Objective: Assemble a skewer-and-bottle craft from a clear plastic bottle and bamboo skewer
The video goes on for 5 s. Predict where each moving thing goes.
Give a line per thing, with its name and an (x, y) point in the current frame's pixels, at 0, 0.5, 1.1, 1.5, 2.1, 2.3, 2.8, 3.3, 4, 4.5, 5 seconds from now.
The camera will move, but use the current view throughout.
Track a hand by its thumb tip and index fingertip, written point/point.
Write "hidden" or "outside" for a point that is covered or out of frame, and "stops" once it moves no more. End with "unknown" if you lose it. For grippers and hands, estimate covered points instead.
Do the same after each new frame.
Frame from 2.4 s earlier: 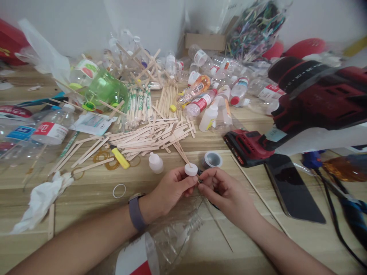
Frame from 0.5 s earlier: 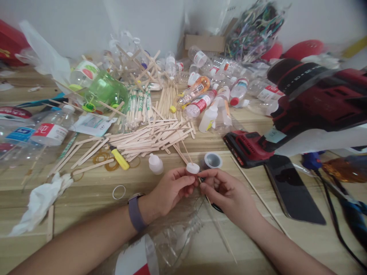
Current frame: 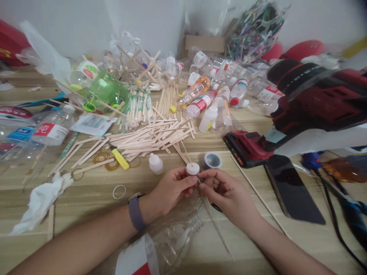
bamboo skewer with white cap and wooden propeller: (206, 196) (204, 196) (204, 199) (200, 203) (191, 205) (190, 207) (194, 226) (198, 225) (207, 210) (208, 197) (210, 198)
left hand: (203, 179)/(199, 180) (203, 179)/(198, 182) (200, 177)/(196, 182) (200, 179)/(194, 185) (196, 177)/(195, 194) (198, 180)/(196, 198) (205, 192)/(201, 223) (209, 208)/(206, 226) (205, 211)/(204, 218) (184, 217)/(177, 225) (184, 220)/(179, 233)
right hand: (199, 183)/(197, 180) (199, 184)/(199, 180) (197, 184)/(199, 181) (198, 185)/(200, 183) (202, 182)/(193, 182) (205, 183)/(192, 179) (213, 186)/(198, 166) (221, 202)/(198, 189) (211, 211)/(207, 205) (212, 192)/(209, 191) (214, 195)/(206, 192)

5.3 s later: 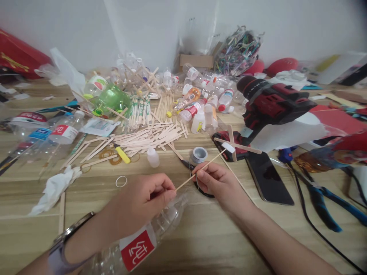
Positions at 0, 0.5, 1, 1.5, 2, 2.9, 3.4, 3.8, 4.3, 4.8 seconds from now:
bamboo skewer with white cap and wooden propeller: (194, 175) (197, 168) (198, 165) (206, 158) (212, 157) (220, 156) (223, 157) (228, 157) (222, 158) (220, 156)
clear plastic bottle with red and white label: (138, 244) (138, 244) (137, 241) (121, 240) (123, 229) (126, 213) (123, 238) (125, 228) (112, 207) (109, 198)
right hand: (195, 170)/(193, 177) (200, 165)/(198, 168) (203, 160)/(202, 162) (207, 155)/(206, 158) (207, 157)/(205, 160) (213, 155)/(210, 157) (214, 156)/(210, 158) (218, 155)/(214, 157) (216, 157)/(214, 158) (215, 155)/(213, 159)

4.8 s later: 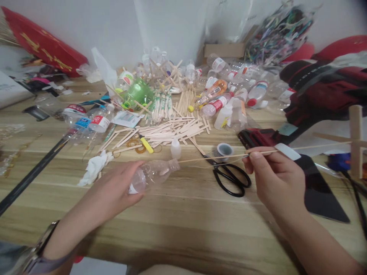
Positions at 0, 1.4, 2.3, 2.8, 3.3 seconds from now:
bamboo skewer with white cap and wooden propeller: (255, 154) (227, 161) (223, 162) (225, 165) (228, 167)
clear plastic bottle with red and white label: (135, 182) (167, 195) (167, 195) (166, 198) (166, 201)
left hand: (139, 187)/(146, 164) (180, 209)/(183, 174) (177, 206)/(183, 175) (175, 208)/(182, 177) (175, 210)/(182, 179)
right hand: (249, 151)/(244, 156) (227, 162)/(218, 168) (223, 163)/(214, 166) (256, 145)/(240, 144) (252, 148)/(240, 149)

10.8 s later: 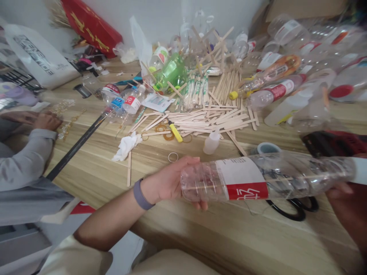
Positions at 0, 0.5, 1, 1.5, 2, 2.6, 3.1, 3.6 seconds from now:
bamboo skewer with white cap and wooden propeller: (304, 178) (303, 178) (313, 180) (297, 192) (298, 196) (300, 176) (303, 181) (307, 185)
clear plastic bottle with red and white label: (255, 178) (256, 179) (261, 184) (249, 193) (251, 196) (270, 177) (280, 183) (283, 189)
left hand: (198, 158)/(220, 175) (197, 159)/(218, 174) (206, 170)/(223, 179) (204, 171)/(227, 182) (209, 174)/(225, 188) (198, 155)/(217, 167) (216, 187)/(207, 197) (214, 198)/(208, 205)

